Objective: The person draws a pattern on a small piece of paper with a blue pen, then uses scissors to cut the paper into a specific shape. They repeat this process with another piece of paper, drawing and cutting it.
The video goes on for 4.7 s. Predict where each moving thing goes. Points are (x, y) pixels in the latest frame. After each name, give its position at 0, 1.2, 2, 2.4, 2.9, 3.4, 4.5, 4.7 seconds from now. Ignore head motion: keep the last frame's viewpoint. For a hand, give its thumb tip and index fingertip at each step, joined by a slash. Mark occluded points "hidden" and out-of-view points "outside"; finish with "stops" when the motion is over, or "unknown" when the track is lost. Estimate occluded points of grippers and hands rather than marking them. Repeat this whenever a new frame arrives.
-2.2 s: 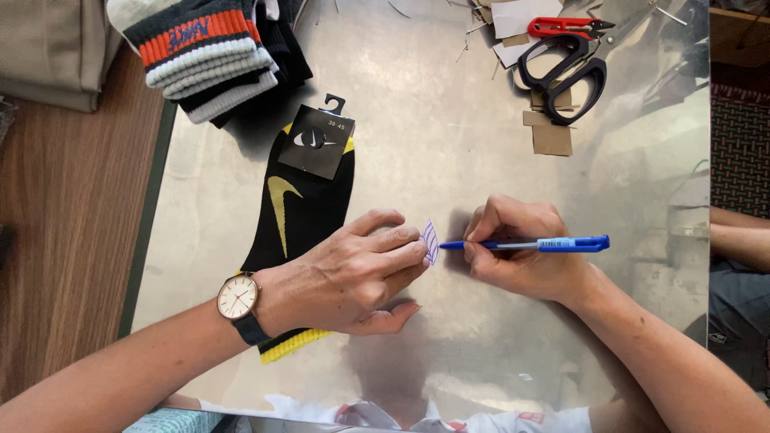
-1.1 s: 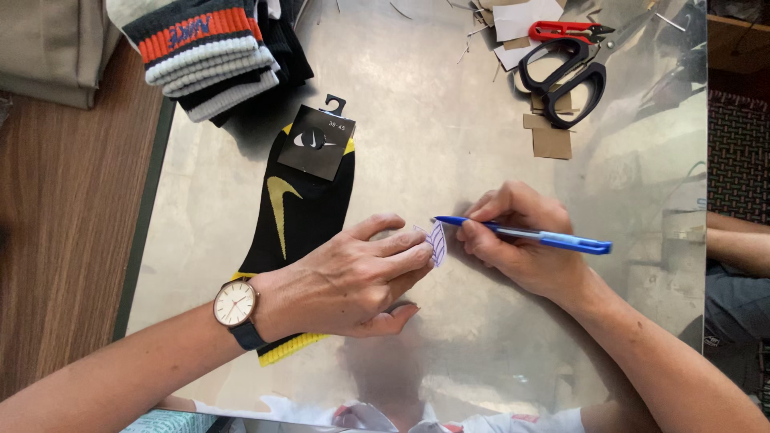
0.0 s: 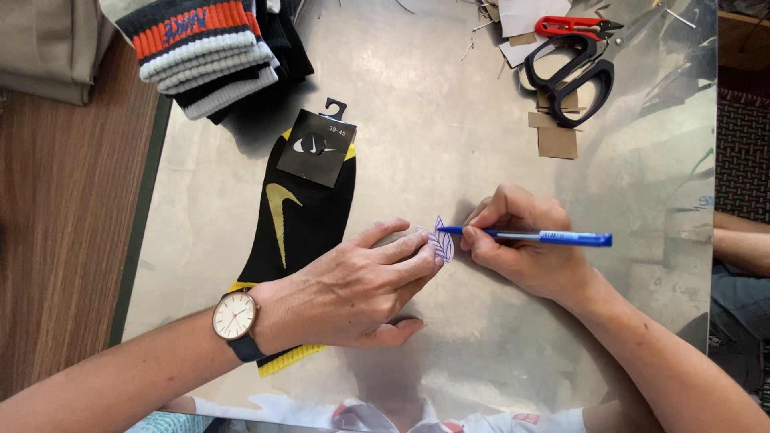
left hand: (414, 327)/(422, 266) (410, 327)/(438, 262) (411, 327)/(437, 263) (413, 328)/(435, 263) (414, 329)/(436, 264) (411, 325)/(436, 263) (407, 323)/(425, 253) (400, 320)/(419, 253)
right hand: (470, 232)/(484, 231) (479, 236)/(493, 233) (472, 228)/(488, 227) (473, 226)/(490, 224) (467, 228)/(482, 226) (469, 235)/(482, 232) (465, 255)/(480, 249) (467, 255)/(483, 249)

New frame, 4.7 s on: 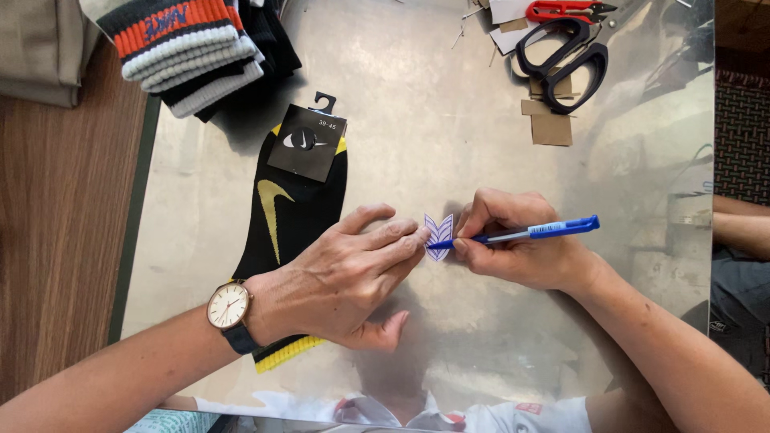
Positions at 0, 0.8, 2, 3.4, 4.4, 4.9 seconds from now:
blue ballpoint pen: (515, 235) (528, 240) (524, 186) (522, 168) stops
small paper cutout with blue leaf pattern: (438, 237) (426, 237) (426, 251) (412, 273) (425, 273) (427, 277)
black and yellow Nike socks: (294, 218) (294, 218) (294, 218) (317, 232) (306, 177) (221, 195)
left hand: (394, 315)/(412, 247) (397, 307)/(419, 250) (397, 286)/(415, 253) (322, 181)/(306, 170) (263, 149)/(277, 112) (149, 210)/(150, 133)
right hand: (461, 247)/(477, 241) (472, 253)/(489, 248) (528, 173)/(506, 155) (444, 323)/(419, 290) (421, 295)/(409, 258) (434, 299)/(418, 263)

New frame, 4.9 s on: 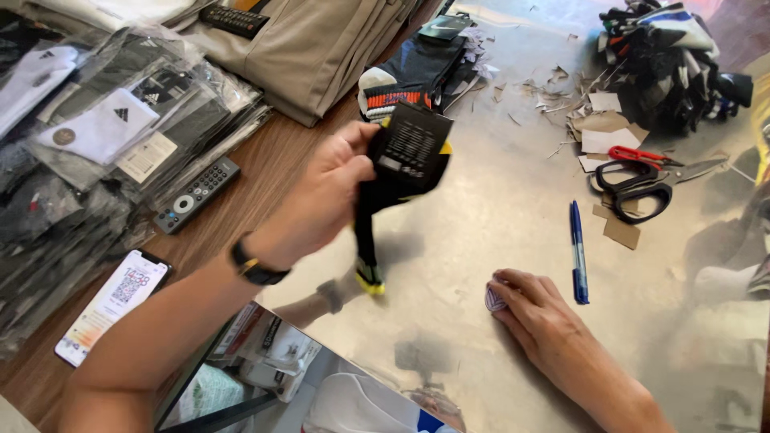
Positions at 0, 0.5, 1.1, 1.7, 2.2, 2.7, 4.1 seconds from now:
small paper cutout with blue leaf pattern: (494, 298) (465, 352) (524, 289) (481, 207) (468, 215) hidden hidden
black and yellow Nike socks: (391, 192) (406, 228) (409, 271) (410, 256) (410, 257) (457, 120) (419, 65)
left hand: (380, 171)/(401, 140) (422, 257)/(438, 231) (452, 239)/(446, 223) (444, 209)/(439, 206) (445, 222)/(441, 213) (422, 178)/(437, 168) (446, 218)/(442, 227)
right hand: (495, 316)/(490, 286) (475, 409)/(482, 358) (554, 316)/(550, 291) (486, 226)/(487, 218) (473, 209)/(495, 180) (541, 61)/(569, 37) (648, 60)/(769, 8)

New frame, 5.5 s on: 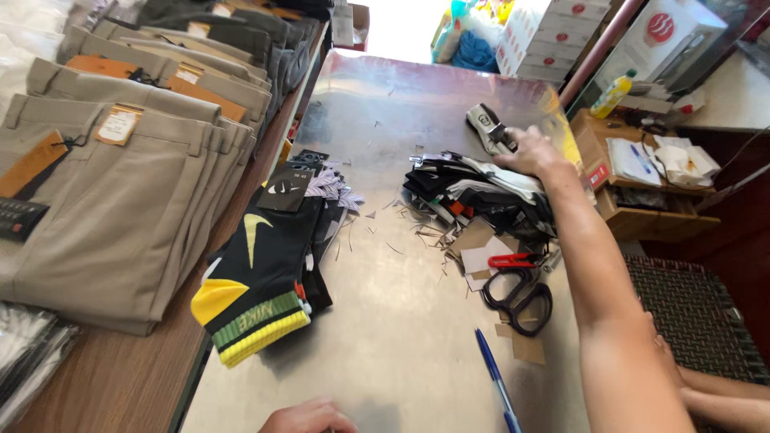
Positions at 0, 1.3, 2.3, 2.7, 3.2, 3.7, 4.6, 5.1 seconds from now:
light grey Gucci socks: (491, 130) (469, 380) outside outside outside outside stops
red thread snips: (515, 261) (515, 261) (515, 261) (520, 292) (528, 335) (545, 349) stops
left hand: outside outside/(360, 397) outside outside/(397, 418) outside/(385, 413) outside outside outside/(408, 395)
right hand: (497, 162)/(508, 131) (508, 313)/(504, 268) (486, 331)/(484, 294) (474, 277)/(477, 239) (522, 338)/(521, 296) (521, 269)/(591, 198) (521, 235)/(512, 196) (517, 298)/(520, 286)

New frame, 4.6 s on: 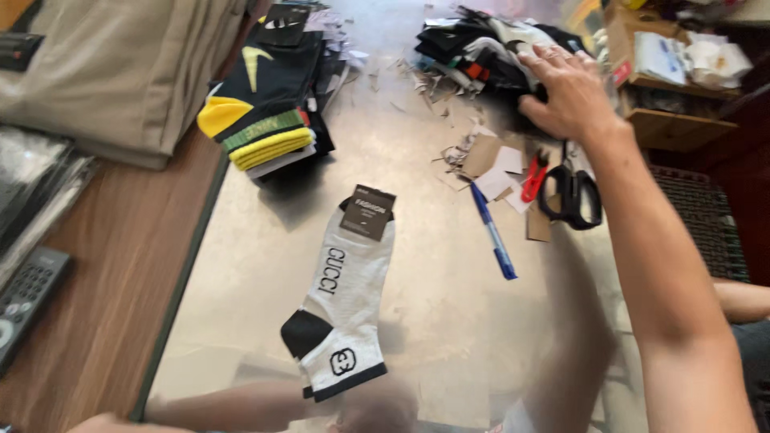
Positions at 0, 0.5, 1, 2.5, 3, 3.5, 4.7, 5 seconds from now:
large black-handled scissors: (569, 188) (569, 188) (569, 188) (569, 188) (567, 174) (575, 211) (478, 227) (475, 231)
white card piece with brown back: (480, 155) (486, 157) (494, 164) (443, 236) (422, 220) (412, 182) (408, 156) (415, 163)
left hand: (434, 398)/(441, 386) (408, 275)/(402, 219) (405, 277)/(400, 223) (437, 255)/(443, 241) (415, 230)/(422, 221) (416, 186)/(400, 187) (414, 159)/(424, 150) (422, 164)/(435, 153)
right hand: (526, 95)/(523, 49) (514, 151)/(517, 143) (496, 178)/(496, 147) (505, 225)/(500, 195) (570, 187)/(581, 168) (612, 218)/(544, 195) (493, 233)/(447, 234) (469, 245)/(446, 235)

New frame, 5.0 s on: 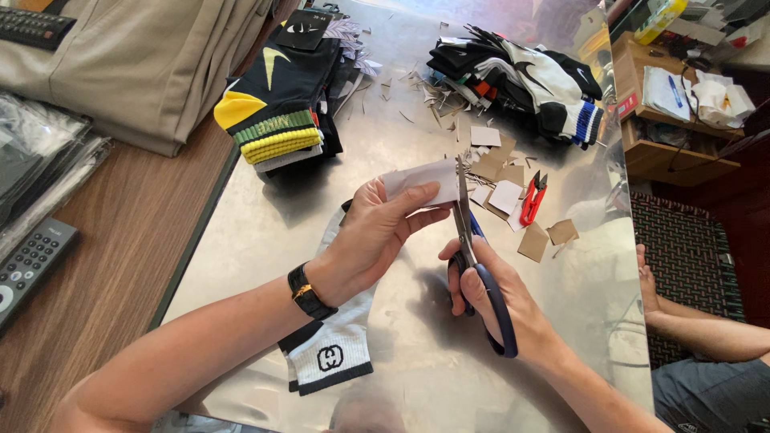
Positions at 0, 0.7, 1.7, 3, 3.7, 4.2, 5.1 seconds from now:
large black-handled scissors: (472, 257) (507, 256) (476, 269) (502, 259) (540, 242) (492, 256) (501, 218)
white card piece with brown back: (421, 185) (432, 176) (442, 191) (457, 198) (456, 247) (439, 213) (408, 174)
left hand: (427, 187)/(441, 178) (430, 195)/(441, 175) (444, 211)/(447, 203) (436, 210)/(445, 221) (452, 250)/(450, 254) (438, 204)/(445, 202) (415, 169)/(420, 161)
right hand: (464, 270)/(443, 257) (511, 272)/(475, 243) (462, 290)/(453, 265) (507, 273)/(471, 263) (497, 269)/(509, 229) (476, 277)/(493, 242) (494, 238)/(507, 203)

